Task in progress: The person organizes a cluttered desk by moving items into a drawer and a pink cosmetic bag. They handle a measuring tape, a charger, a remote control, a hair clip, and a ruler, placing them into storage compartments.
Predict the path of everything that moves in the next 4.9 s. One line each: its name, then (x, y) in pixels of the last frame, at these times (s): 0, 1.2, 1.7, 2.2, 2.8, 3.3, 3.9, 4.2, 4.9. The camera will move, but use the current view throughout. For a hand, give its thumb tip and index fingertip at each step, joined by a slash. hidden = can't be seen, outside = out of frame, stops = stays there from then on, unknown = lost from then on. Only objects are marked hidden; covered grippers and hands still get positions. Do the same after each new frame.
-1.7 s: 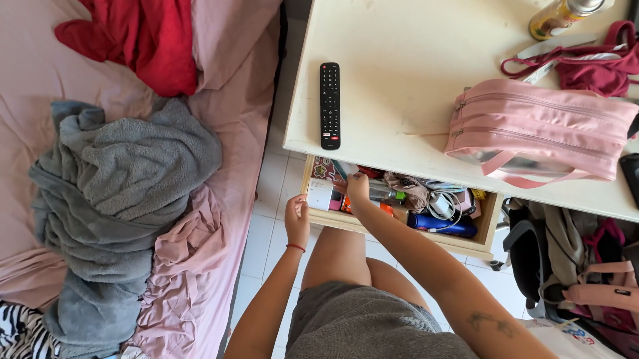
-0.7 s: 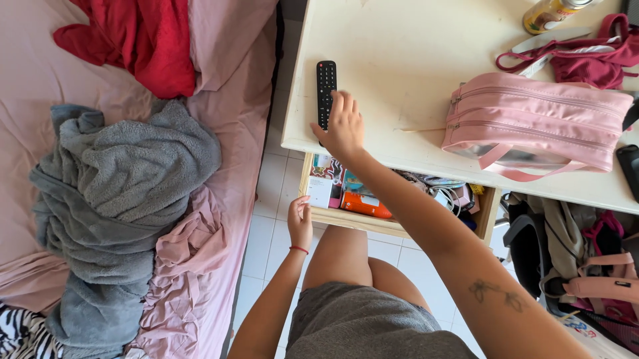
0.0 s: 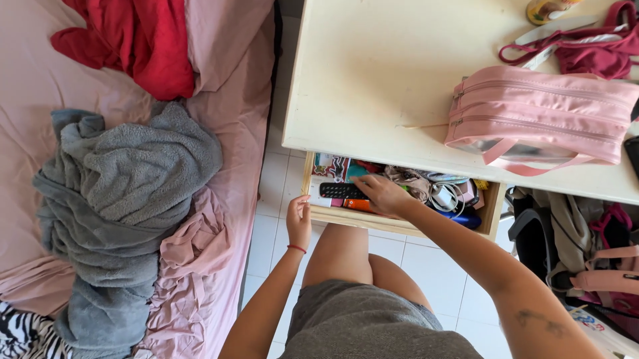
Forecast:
black remote control: (351, 190) (383, 169) hidden hidden hidden hidden hidden hidden hidden
black deodorant bottle: (634, 156) (634, 156) (634, 156) outside outside (364, 187) (365, 175) (365, 175) hidden
wooden drawer with cables and orange bottle: (399, 199) (399, 199) (399, 199) (399, 199) (399, 199) (399, 199) (404, 204) (401, 203) (397, 174)
left hand: (308, 204)/(308, 196) (330, 204)/(333, 196) (383, 194)/(385, 188) (405, 198)/(406, 194) (384, 188)/(386, 182) (328, 199)/(331, 191) (336, 215)/(356, 196) (334, 216)/(359, 192) (360, 160)/(355, 143)
right hand: (373, 198)/(354, 180) (401, 203)/(403, 179) outside outside outside (370, 199)/(369, 180) (374, 236)/(377, 194) (434, 241)/(446, 212) (449, 178)/(469, 163)

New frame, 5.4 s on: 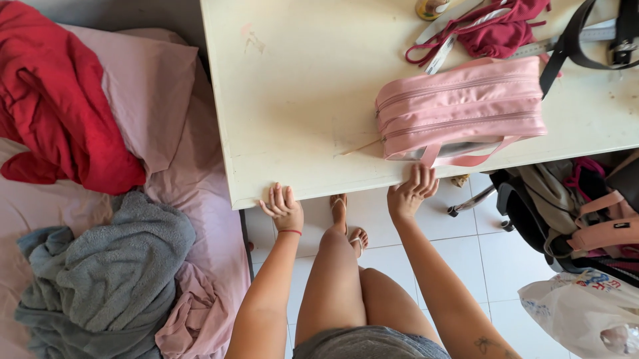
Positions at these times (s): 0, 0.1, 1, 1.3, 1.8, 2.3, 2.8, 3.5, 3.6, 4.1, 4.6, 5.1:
wooden drawer with toiletry bottles: hidden hidden hidden (366, 183) (363, 200) stops
left hand: (285, 193)/(289, 188) (288, 191)/(290, 185) (288, 189)/(288, 184) (296, 201)/(287, 189) (292, 209)/(287, 192) (300, 216)/(295, 193) (395, 254)/(392, 226) (545, 208)/(540, 167) (553, 205)/(548, 164) (570, 190)/(567, 149) (564, 182)/(560, 142) (564, 184)/(560, 143)
right hand: (404, 175)/(415, 165) (398, 188)/(428, 178) (371, 174)/(363, 173) (377, 192)/(365, 193) (381, 213)/(370, 215) (390, 239)/(379, 240) (540, 232)/(531, 226) outside outside outside outside outside

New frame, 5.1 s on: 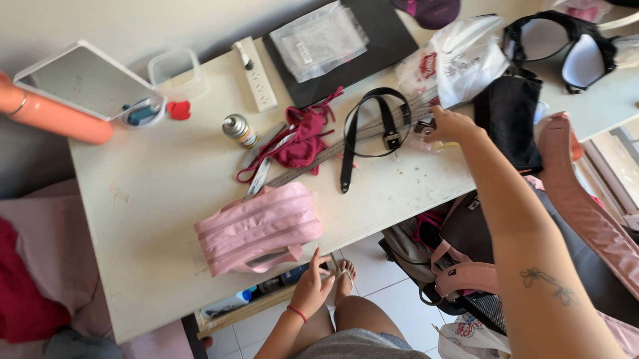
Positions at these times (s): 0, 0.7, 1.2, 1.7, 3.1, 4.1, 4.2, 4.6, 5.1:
pale yellow hair clip: (441, 145) (409, 229) (316, 350) outside hidden (295, 273) (296, 272) (289, 271) (295, 271)
translucent pink hair clip: (423, 142) (386, 208) (292, 334) outside outside stops
dark brown hair clip: (425, 126) (392, 187) (296, 310) (251, 354) hidden hidden hidden hidden hidden
left hand: (333, 279)/(318, 248) (326, 282)/(323, 262) (276, 334)/(283, 326) outside outside stops
right hand: (425, 142)/(434, 118) (390, 214)/(377, 197) (280, 347)/(282, 323) outside (278, 272)/(287, 263) (280, 265)/(286, 262) (283, 264)/(287, 264) (286, 269)/(294, 271) (285, 273)/(298, 262)

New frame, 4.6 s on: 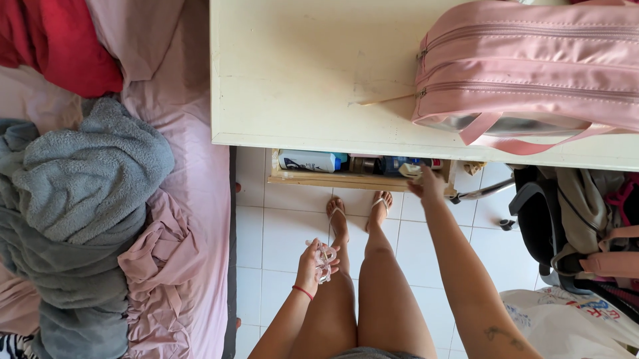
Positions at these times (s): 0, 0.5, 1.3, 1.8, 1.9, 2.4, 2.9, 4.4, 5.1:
pale yellow hair clip: (410, 171) (425, 174) hidden hidden hidden (429, 173) hidden hidden hidden
translucent pink hair clip: (323, 259) (322, 262) (329, 262) (328, 258) (329, 259) (319, 204) (318, 186) (296, 240) (280, 267)
left hand: (317, 240)/(325, 249) (315, 239)/(323, 248) (322, 240)/(329, 248) (321, 238)/(329, 248) (322, 237)/(330, 247) (313, 188)/(321, 192) (311, 170)/(316, 175) (279, 219)/(297, 215) (259, 247)/(283, 243)
right hand: (421, 166)/(423, 173) (423, 171)/(441, 165) (417, 176)/(419, 175) (416, 177)/(414, 177) (413, 177)/(415, 175) (431, 185)/(425, 198) (444, 172)/(427, 178) (410, 147)/(390, 138) (397, 217)/(377, 211)

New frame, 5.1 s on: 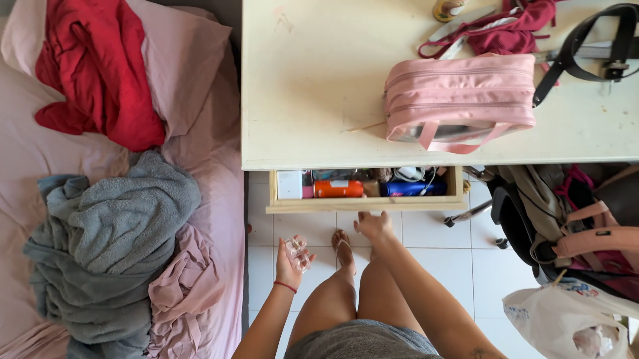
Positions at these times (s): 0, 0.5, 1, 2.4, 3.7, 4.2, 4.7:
wooden drawer with cables and orange bottle: (365, 187) (367, 204) (367, 203) (367, 203) (367, 203) (367, 199) (367, 184)
translucent pink hair clip: (298, 253) (327, 252) (367, 237) (377, 210) (376, 195) (373, 190) hidden
left hand: (280, 237)/(298, 236) (313, 232)/(320, 231) (363, 222)/(364, 222) (344, 241)/(350, 245) (343, 242)/(347, 238) (345, 236)/(353, 233) (346, 202)/(352, 200)
right hand: (385, 210)/(370, 210) (386, 232)/(378, 231) (364, 242)/(364, 240) (382, 215)/(374, 202) (377, 211)/(383, 188) (373, 210)/(386, 186) (371, 192)/(378, 169)

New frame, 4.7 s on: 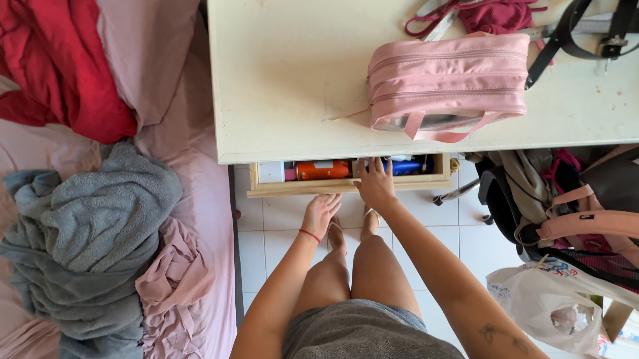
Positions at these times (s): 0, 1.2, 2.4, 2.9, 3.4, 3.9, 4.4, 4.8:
pink cosmetic bag: (448, 85) (448, 85) (507, 99) (495, 107) (499, 102) (523, 95) (509, 96) (513, 96)
small black and silver clip: hidden hidden (436, 43) (436, 43) (416, 67) (409, 45) (371, 37) (394, 33)
left hand: (327, 198)/(334, 195) (326, 141)/(339, 151) (528, 67)/(469, 37) (425, 62)/(425, 60) (405, 80)/(407, 66) (409, 54)/(405, 55) (369, 49)/(369, 49) (392, 45)/(392, 46)
right hand: (354, 185)/(361, 161) (388, 200)/(396, 197) (595, 87)/(566, 83) (630, 94)/(596, 93) (632, 102)/(625, 99) (449, 73)/(448, 71) (441, 82)/(440, 81) (444, 81)/(443, 80)

